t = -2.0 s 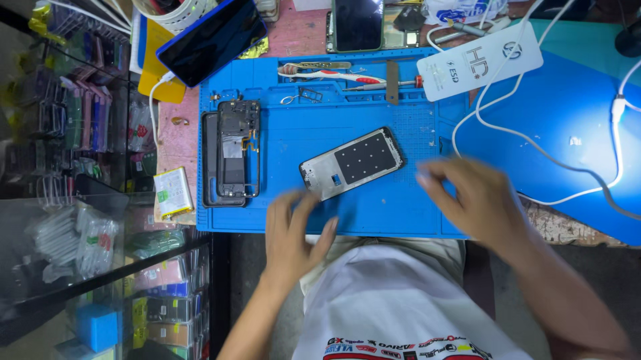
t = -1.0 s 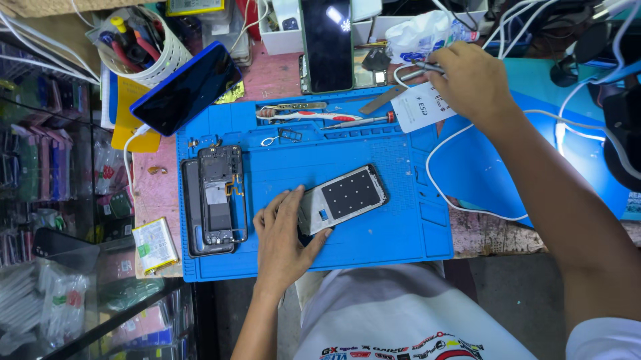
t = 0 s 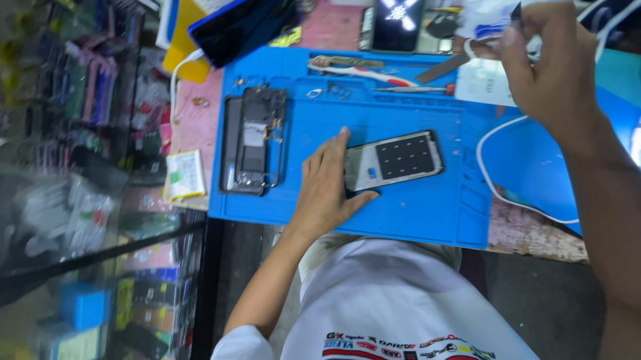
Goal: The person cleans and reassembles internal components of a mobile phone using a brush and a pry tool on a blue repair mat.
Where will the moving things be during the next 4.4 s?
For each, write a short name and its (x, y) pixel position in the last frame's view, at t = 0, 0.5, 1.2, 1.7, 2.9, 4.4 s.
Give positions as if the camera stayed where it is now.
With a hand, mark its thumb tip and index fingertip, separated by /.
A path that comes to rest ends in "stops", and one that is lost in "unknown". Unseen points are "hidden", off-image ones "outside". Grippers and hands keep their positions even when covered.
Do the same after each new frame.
silver phone midframe with black dotted pad: (392, 161) (395, 154) (403, 141) (390, 137) (394, 142) (398, 143)
silver pen-shaped pry blade: (529, 36) (507, 70) (480, 112) (488, 116) (398, 118) (419, 118)
left hand: (372, 197)/(339, 130) (360, 190)/(314, 121) (364, 168)/(339, 117) (354, 152)/(347, 128) (363, 176)/(337, 133) (364, 181)/(342, 137)
right hand: (515, 43)/(517, 27) (361, 156)/(363, 150) (457, 112)/(466, 96) (411, 147)/(442, 127) (353, 134)/(361, 131) (370, 173)/(372, 165)

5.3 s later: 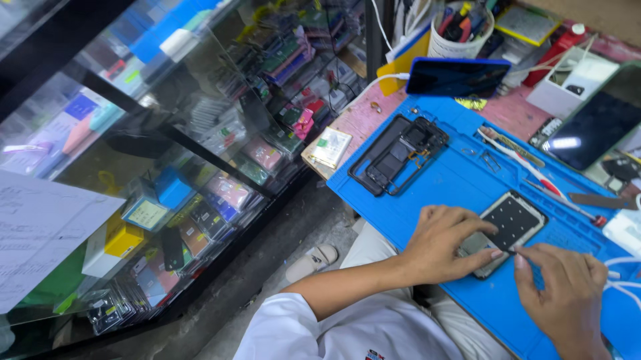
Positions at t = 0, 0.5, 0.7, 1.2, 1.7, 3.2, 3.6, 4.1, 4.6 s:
silver phone midframe with black dotted pad: (503, 232) (512, 226) (518, 225) (510, 237) (520, 234) (534, 236) stops
silver pen-shaped pry blade: (566, 263) (588, 258) (585, 267) (573, 268) hidden (587, 222) (577, 251) (565, 275) (550, 300)
left hand: (495, 260)/(491, 234) (472, 252)/(473, 232) (471, 264)/(485, 233) (474, 275)/(490, 239) (481, 275)/(496, 243) (497, 275)/(503, 247) (493, 280)/(505, 219) (493, 283)/(503, 210) (488, 277)/(503, 217)
right hand: (519, 260)/(523, 251) (541, 250)/(552, 239) (530, 249)/(553, 237) (522, 252)/(546, 248) (561, 236)/(563, 230) (529, 200)/(537, 196) (518, 225)/(525, 218) (506, 248)/(512, 238) (498, 281)/(497, 263)

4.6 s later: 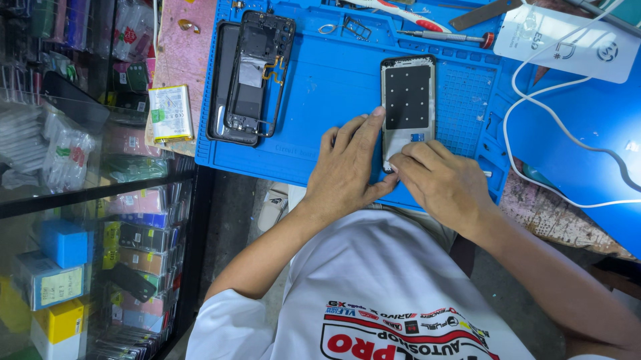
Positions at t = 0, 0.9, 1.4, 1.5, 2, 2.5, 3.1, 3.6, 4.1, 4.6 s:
silver pen-shaped pry blade: (451, 171) (439, 112) (450, 72) (451, 72) (454, 104) (461, 169) (485, 142) (509, 116) hidden hidden
left hand: (394, 176)/(376, 112) (378, 146)/(367, 137) (406, 174)/(389, 116) (406, 174)/(389, 117) (404, 180)/(371, 98) (405, 180)/(400, 122) (431, 195)/(397, 124) (381, 169)/(379, 80) (367, 167)/(335, 112) (365, 168)/(340, 117)
right hand: (402, 177)/(394, 162) (412, 108)/(416, 99) (399, 61)/(401, 55) (400, 62)/(401, 54) (398, 103)/(398, 90) (410, 179)/(402, 161) (442, 156)/(438, 144) (478, 111)/(485, 107) (360, 118)/(360, 111) (360, 121)/(359, 113)

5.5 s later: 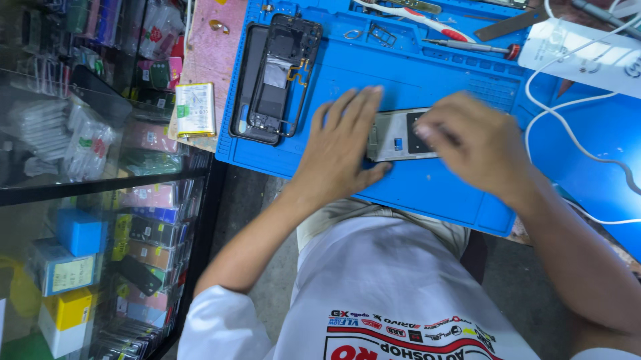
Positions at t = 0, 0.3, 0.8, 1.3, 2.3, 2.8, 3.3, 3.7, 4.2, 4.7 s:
silver pen-shaped pry blade: (451, 137) (544, 123) (518, 99) (462, 106) (463, 145) (462, 181) (464, 188) (446, 179) (451, 165) (456, 152)
left hand: (384, 171)/(376, 96) (395, 151)/(448, 93) (427, 163)/(455, 142) (424, 210)/(398, 137) (417, 209)/(384, 125) (418, 205)/(401, 138) (415, 205)/(399, 135) (412, 193)/(407, 173) (412, 208)/(384, 132) (407, 208)/(383, 135)
right hand: (423, 135)/(426, 129) (519, 112)/(525, 104) (489, 90)/(492, 82) (408, 97)/(409, 92) (405, 148)/(405, 136) (413, 201)/(402, 172) (412, 209)/(407, 198) (423, 187)/(429, 175) (405, 99)/(405, 95) (402, 147)/(399, 139)

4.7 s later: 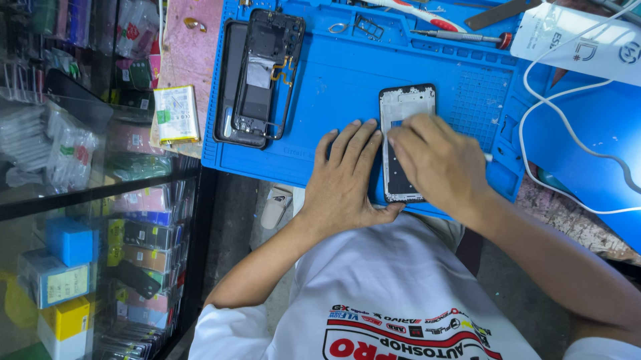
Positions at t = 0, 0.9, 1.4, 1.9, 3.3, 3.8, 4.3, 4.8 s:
silver phone midframe with black dotted pad: (409, 143) (407, 144) (435, 140) (435, 143) (432, 144) (444, 139) (431, 142) (436, 137)
silver pen-shaped pry blade: (451, 150) (492, 162) (529, 165) hidden hidden (501, 164) (492, 162) (440, 177)
left hand: (401, 207)/(375, 133) (438, 213)/(385, 122) (404, 186)/(392, 83) (391, 183)/(365, 126) (384, 184)/(366, 124) (364, 152)/(359, 146) (378, 182)/(370, 115) (381, 178)/(374, 112)
right hand: (395, 145)/(392, 138) (448, 141)/(451, 134) (477, 134)/(477, 128) (386, 137)/(385, 130) (390, 165)/(389, 157) (398, 160)/(400, 150) (407, 157)/(407, 145) (389, 164)/(387, 156)

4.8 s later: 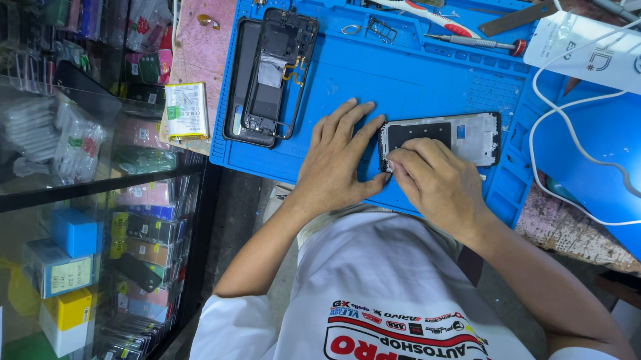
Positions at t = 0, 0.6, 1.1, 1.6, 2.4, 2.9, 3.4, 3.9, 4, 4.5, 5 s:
silver phone midframe with black dotted pad: (441, 141) (441, 141) (439, 143) (433, 146) (347, 80) (378, 133) (383, 144) (384, 146) (381, 145) (385, 142) (388, 145)
silver pen-shaped pry blade: (443, 172) (441, 172) (438, 178) (495, 121) (531, 113) stops
white and red toothbrush: (421, 11) (421, 11) (421, 11) (421, 11) (391, 10) (446, 114) (467, 95) (470, 104) (487, 105) (492, 115) (502, 119)
left hand: (386, 181)/(381, 116) (385, 180)/(380, 116) (382, 179)/(379, 116) (381, 179)/(379, 113) (316, 52)/(357, 20) (350, 97)/(404, 98) (355, 104)/(407, 97) (362, 106)/(409, 98) (360, 106)/(409, 99) (368, 107)/(409, 93) (370, 105)/(412, 97)
right hand: (395, 166)/(393, 158) (394, 167)/(392, 154) (391, 175)/(388, 162) (442, 106)/(444, 100) (388, 17)/(393, 5) (430, 120)/(432, 102) (443, 105)/(447, 88) (456, 120)/(458, 104) (462, 117)/(462, 102) (470, 129)/(471, 112) (476, 127)/(479, 114)

